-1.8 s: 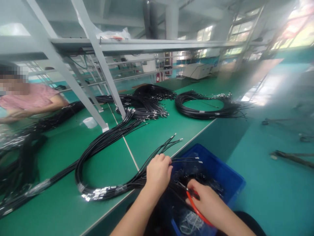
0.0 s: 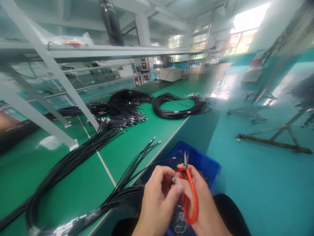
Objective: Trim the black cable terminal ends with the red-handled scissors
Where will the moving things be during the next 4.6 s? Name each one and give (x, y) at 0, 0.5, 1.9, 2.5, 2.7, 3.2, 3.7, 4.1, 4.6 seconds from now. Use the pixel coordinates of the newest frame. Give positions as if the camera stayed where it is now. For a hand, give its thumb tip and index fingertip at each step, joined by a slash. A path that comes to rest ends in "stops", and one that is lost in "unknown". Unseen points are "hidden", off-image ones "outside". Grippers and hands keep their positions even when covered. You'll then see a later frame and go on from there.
red-handled scissors: (189, 185) (186, 187) (189, 183) (179, 200) (177, 202) (178, 196) (182, 198) (182, 196) (193, 186)
black cable with terminal end: (173, 181) (171, 180) (168, 177) (163, 173) (160, 172) (166, 173) (166, 174) (168, 173) (175, 178)
left hand: (179, 183)/(178, 182) (172, 179)/(170, 183) (169, 182)/(167, 187) (163, 177)/(163, 179) (162, 176)/(162, 176) (168, 178)/(167, 178) (167, 177)/(169, 175) (168, 177)/(171, 176) (174, 182)/(176, 185)
right hand: (175, 177)/(180, 168) (173, 179)/(175, 172) (175, 174)/(181, 164) (171, 194)/(171, 182) (162, 208)/(165, 199) (163, 195)/(167, 191) (169, 202)/(172, 198) (169, 200)/(172, 198) (179, 178)/(184, 168)

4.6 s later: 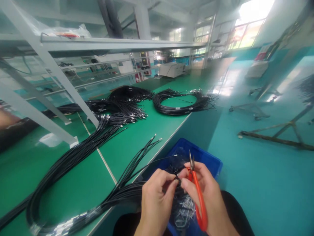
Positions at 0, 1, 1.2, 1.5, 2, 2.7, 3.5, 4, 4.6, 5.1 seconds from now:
red-handled scissors: (196, 185) (185, 196) (191, 194) (186, 194) (187, 197) (178, 183) (204, 173) (193, 179) (186, 183) (185, 184)
black cable with terminal end: (177, 177) (170, 172) (165, 171) (165, 173) (166, 175) (167, 196) hidden hidden hidden hidden
black cable with terminal end: (167, 157) (167, 157) (167, 157) (167, 157) (167, 157) (167, 157) (181, 167) (176, 180) (171, 178) (169, 180)
left hand: (175, 181)/(178, 184) (169, 176)/(170, 180) (165, 175)/(166, 177) (166, 177)/(167, 180) (167, 177)/(167, 181) (179, 199)/(182, 197) (175, 170)/(176, 171) (177, 183)/(173, 191) (175, 182)/(174, 180) (168, 178)/(169, 182)
right hand: (181, 177)/(187, 166) (179, 185)/(182, 173) (180, 204)/(176, 188) (182, 200)/(174, 196) (173, 207)/(176, 198) (175, 179)/(175, 171) (190, 168)/(196, 159) (179, 172)/(186, 161) (173, 178)/(178, 168) (173, 178)/(176, 168)

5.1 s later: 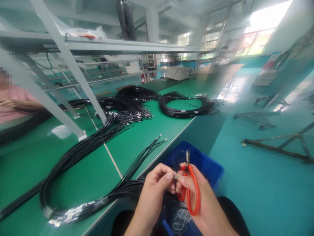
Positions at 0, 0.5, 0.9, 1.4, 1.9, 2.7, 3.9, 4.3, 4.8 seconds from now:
red-handled scissors: (190, 182) (191, 178) (192, 177) (191, 180) (185, 191) (185, 191) (192, 199) (191, 193) (203, 182)
black cable with terminal end: (175, 177) (176, 173) (173, 173) (174, 173) (170, 169) (172, 170) (174, 170) (175, 172) (179, 172)
left hand: (175, 174)/(176, 178) (167, 175)/(174, 173) (176, 180)/(177, 184) (177, 179)/(175, 184) (172, 174)/(170, 178) (176, 174)/(176, 176) (174, 173)/(175, 174) (174, 174)/(177, 177) (176, 175)/(179, 177)
right hand: (179, 175)/(182, 166) (181, 170)/(183, 164) (179, 169)/(183, 162) (179, 171)/(186, 162) (179, 183)/(182, 172) (171, 189)/(173, 187) (178, 203)/(181, 197) (181, 191)/(181, 191) (189, 181)/(193, 172)

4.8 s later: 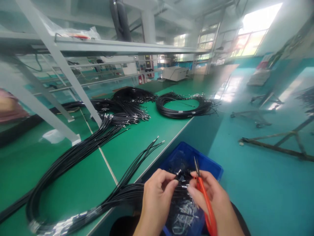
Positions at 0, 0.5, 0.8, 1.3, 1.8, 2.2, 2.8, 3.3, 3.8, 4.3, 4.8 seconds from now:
red-handled scissors: (202, 187) (196, 186) (196, 186) (195, 186) (193, 186) (193, 187) (191, 189) (196, 200) (190, 200) (189, 200) (200, 200)
black cable with terminal end: (177, 176) (179, 180) (179, 180) (178, 182) (176, 182) (175, 181) (177, 181) (168, 177) (168, 177) (169, 177) (171, 179)
left hand: (173, 180)/(176, 182) (175, 184)/(178, 192) (175, 183)/(175, 191) (176, 187)/(175, 195) (177, 186)/(175, 192) (177, 186)/(173, 190) (176, 186)/(175, 193) (169, 181)/(167, 185) (168, 182)/(167, 186) (168, 182)/(167, 187) (172, 184)/(167, 189)
right hand: (187, 187)/(192, 177) (180, 176)/(187, 169) (179, 178)/(187, 169) (180, 176)/(185, 169) (179, 179)/(183, 168) (178, 179)/(183, 169) (180, 179)/(186, 170) (187, 208)/(180, 194) (188, 204)/(178, 200) (179, 207)/(178, 203) (189, 205)/(183, 194)

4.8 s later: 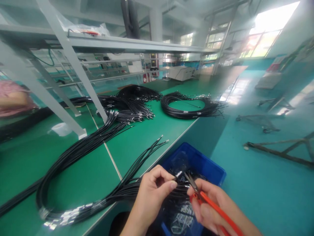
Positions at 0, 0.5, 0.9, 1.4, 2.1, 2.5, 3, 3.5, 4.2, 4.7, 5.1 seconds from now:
red-handled scissors: (206, 200) (197, 197) (200, 206) (197, 203) (197, 204) (195, 205) (194, 207) (189, 180) (184, 181) (188, 182) (187, 184)
black cable with terminal end: (176, 177) (174, 177) (175, 179) (175, 178) (172, 175) (172, 178) (172, 178) (173, 179) (169, 178) stops
left hand: (178, 182)/(172, 186) (174, 181)/(171, 185) (175, 182)/(172, 186) (175, 181)/(173, 186) (172, 179)/(170, 184) (172, 182)/(170, 186) (172, 181)/(170, 185) (175, 182)/(174, 189) (169, 180)/(168, 188) stops
right hand: (196, 204)/(188, 193) (191, 203)/(182, 191) (199, 215)/(186, 206) (195, 207)/(185, 200) (194, 212)/(185, 205) unknown

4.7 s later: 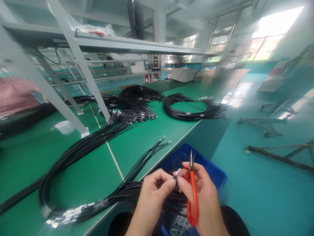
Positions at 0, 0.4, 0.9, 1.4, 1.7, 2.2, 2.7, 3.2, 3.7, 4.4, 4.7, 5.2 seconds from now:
red-handled scissors: (192, 184) (191, 186) (185, 199) (186, 198) (186, 197) (194, 209) (190, 199) (191, 204) (182, 192) (179, 198) (204, 184) (214, 187)
black cable with terminal end: (176, 177) (175, 178) (165, 172) (166, 175) (167, 177) (173, 177) (171, 179) (172, 177) (170, 191) hidden hidden hidden
black cable with terminal end: hidden hidden hidden hidden hidden hidden hidden hidden (153, 148) (155, 146) (182, 174) (192, 181)
left hand: (177, 180)/(174, 188) (175, 181)/(173, 190) (165, 174)/(165, 182) (165, 177)/(164, 186) (168, 178)/(167, 187) (171, 179)/(173, 184) (170, 180)/(171, 186) (170, 179)/(171, 184) (167, 188)/(170, 189) (138, 167)/(140, 167) (172, 178)/(175, 170) (186, 182)/(188, 189)
right hand: (177, 176)/(186, 166) (177, 176)/(186, 167) (174, 198)/(175, 182) (180, 205)/(174, 198) (181, 198)/(175, 199) (187, 230)/(183, 210) (185, 203)/(177, 199) (179, 217)/(180, 206) (178, 189)/(178, 180) (176, 192)/(176, 187) (190, 176)/(197, 166) (199, 178)/(204, 167)

